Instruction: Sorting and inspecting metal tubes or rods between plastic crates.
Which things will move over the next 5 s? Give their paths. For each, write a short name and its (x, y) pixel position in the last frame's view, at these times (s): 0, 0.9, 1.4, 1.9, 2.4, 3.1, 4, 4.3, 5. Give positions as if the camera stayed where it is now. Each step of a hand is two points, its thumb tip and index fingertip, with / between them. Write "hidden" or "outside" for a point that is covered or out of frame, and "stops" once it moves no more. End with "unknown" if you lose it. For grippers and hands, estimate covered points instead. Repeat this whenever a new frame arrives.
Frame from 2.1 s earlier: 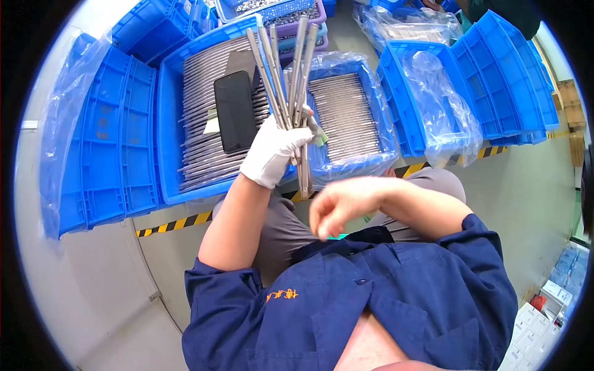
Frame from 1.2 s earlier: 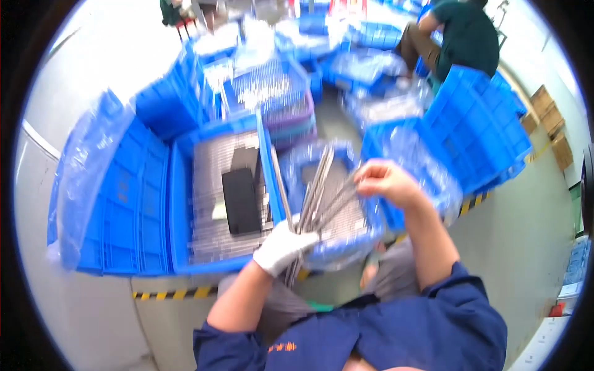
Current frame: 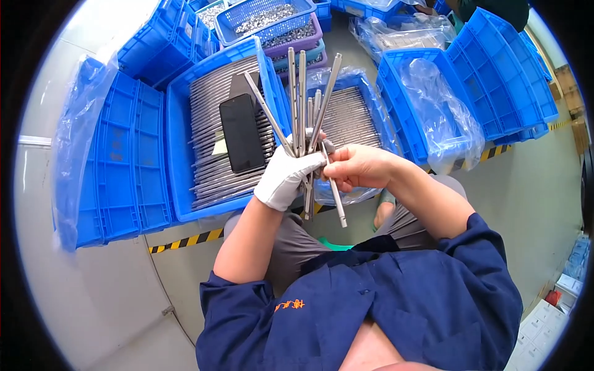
bundle of metal rods: (303, 132) (316, 151) (314, 149) (312, 145) (305, 141) (312, 152) (316, 155) (314, 154) (288, 148)
left hand: (323, 155)/(322, 135) (326, 178)/(332, 163) (330, 174)/(335, 157) (334, 165)/(332, 142) (325, 153)/(324, 134) (326, 177)/(330, 161) (335, 175)/(338, 161) (337, 167)/(338, 159) (305, 145)/(298, 119)
right hand: (326, 169)/(325, 178) (381, 98)/(372, 96) (337, 144)/(330, 136) (352, 110)/(346, 107) (330, 162)/(327, 172) (379, 81)/(365, 82) (336, 145)/(331, 139) (340, 135)/(334, 133) (324, 242)/(322, 243)

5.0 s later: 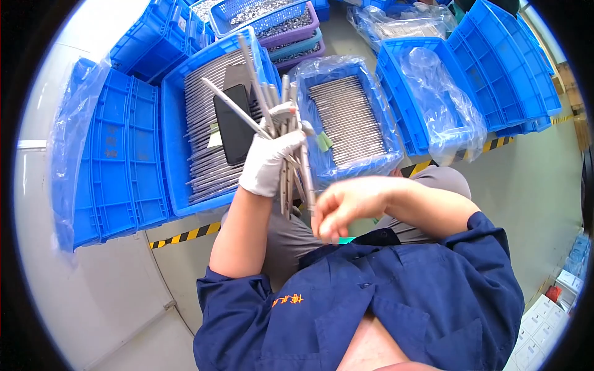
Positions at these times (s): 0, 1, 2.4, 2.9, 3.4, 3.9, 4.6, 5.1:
bundle of metal rods: (284, 139) (325, 159) (251, 141) (350, 177) (344, 178) (341, 175) (294, 150) (294, 141)
left hand: (302, 135)/(294, 109) (341, 178)/(346, 168) (261, 128)/(250, 103) (357, 200)/(371, 190) (353, 194)/(364, 184) (352, 184)/(362, 176) (314, 130)/(311, 101) (305, 122)/(307, 117)
right hand: (322, 235)/(320, 236) (354, 126)/(347, 120) (350, 239)/(335, 235) (381, 85)/(364, 85) (370, 93)/(360, 90) (354, 115)/(343, 115) (351, 105)/(339, 114) (335, 194)/(331, 198)

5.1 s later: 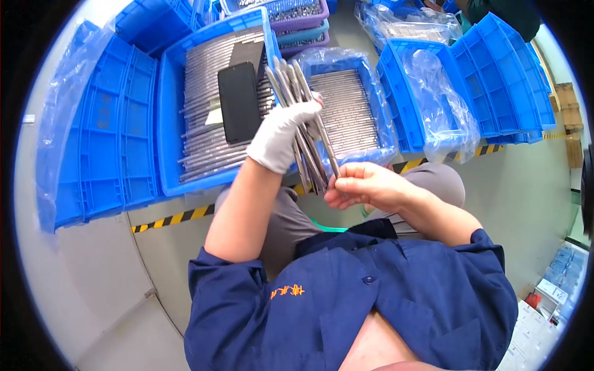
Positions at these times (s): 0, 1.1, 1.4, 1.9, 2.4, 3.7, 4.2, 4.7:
bundle of metal rods: (301, 125) (252, 118) (91, 110) hidden (38, 192) hidden hidden hidden
left hand: (315, 107)/(317, 103) (295, 132)/(276, 118) (152, 124)/(143, 111) unknown
right hand: (338, 182)/(333, 187) (295, 105)/(263, 114) (280, 114)/(266, 117) (348, 91)/(339, 93) (353, 83)/(344, 84) (373, 85)/(363, 84) unknown

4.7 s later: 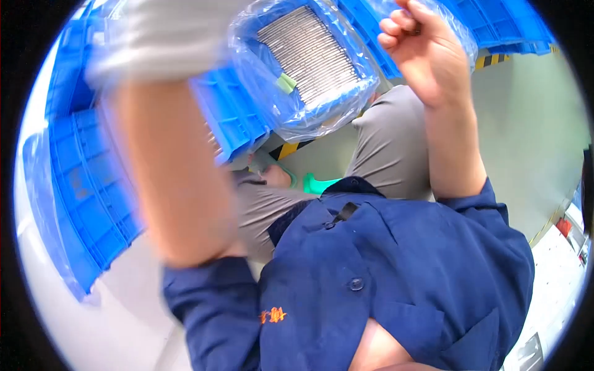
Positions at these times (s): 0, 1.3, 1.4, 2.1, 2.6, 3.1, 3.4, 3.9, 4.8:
bundle of metal rods: hidden (327, 85) (327, 84) (328, 91) (325, 92) (318, 69) (311, 24) (345, 52) (267, 61)
right hand: (420, 3)/(405, 2) (448, 22)/(435, 20) unknown

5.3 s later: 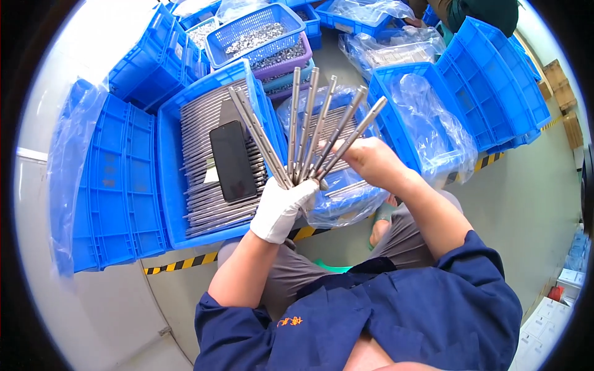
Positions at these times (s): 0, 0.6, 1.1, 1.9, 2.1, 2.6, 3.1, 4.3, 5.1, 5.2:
bundle of metal rods: (301, 148) (302, 151) (299, 152) (296, 155) (294, 151) (297, 148) (298, 151) (287, 154) (307, 169) (308, 169)
left hand: (315, 183)/(317, 176) (315, 183)/(317, 177) (317, 180)/(318, 175) (311, 183)/(313, 179) (310, 183)/(311, 182) (312, 181)/(315, 174) (316, 183)/(319, 176) (310, 178)/(313, 169) (321, 192)/(317, 189) (322, 191)/(318, 187)
right hand: (345, 153)/(330, 140) (380, 107)/(369, 93) (375, 107)/(367, 92) (386, 121)/(381, 115) (385, 122)/(377, 117) (322, 168)/(317, 162) (330, 225)/(328, 227) (336, 173)/(331, 179) (380, 107)/(368, 107) (380, 111)/(368, 111)

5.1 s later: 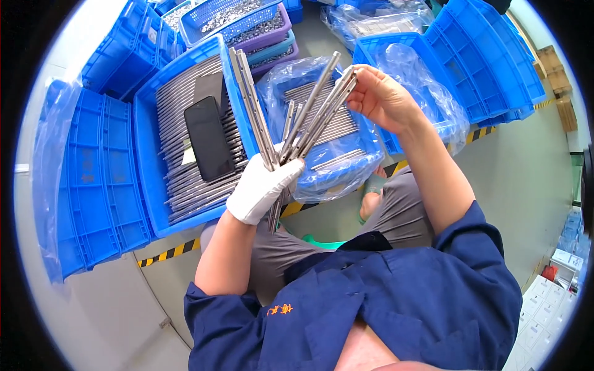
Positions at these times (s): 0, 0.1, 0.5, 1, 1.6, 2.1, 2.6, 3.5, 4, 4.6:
bundle of metal rods: (286, 139) (287, 138) (283, 135) (281, 139) (281, 142) (281, 142) (282, 144) (289, 153) (279, 153) (266, 147)
left hand: (303, 163)/(298, 161) (303, 162)/(300, 158) (305, 158)/(307, 147) (303, 153)/(306, 140) (304, 159)/(304, 153) (300, 148)/(305, 144) (303, 151)/(304, 137) (311, 173)/(315, 162) (303, 157)/(304, 144) (284, 145)/(276, 124)
right hand: (364, 70)/(350, 71) (364, 75)/(351, 74) (318, 135)/(311, 131) (307, 164)/(307, 173) (371, 70)/(356, 70) (312, 142)/(306, 137) (306, 174)/(308, 184) (379, 87)/(368, 81) (344, 95)/(334, 99) (317, 258)/(317, 255)

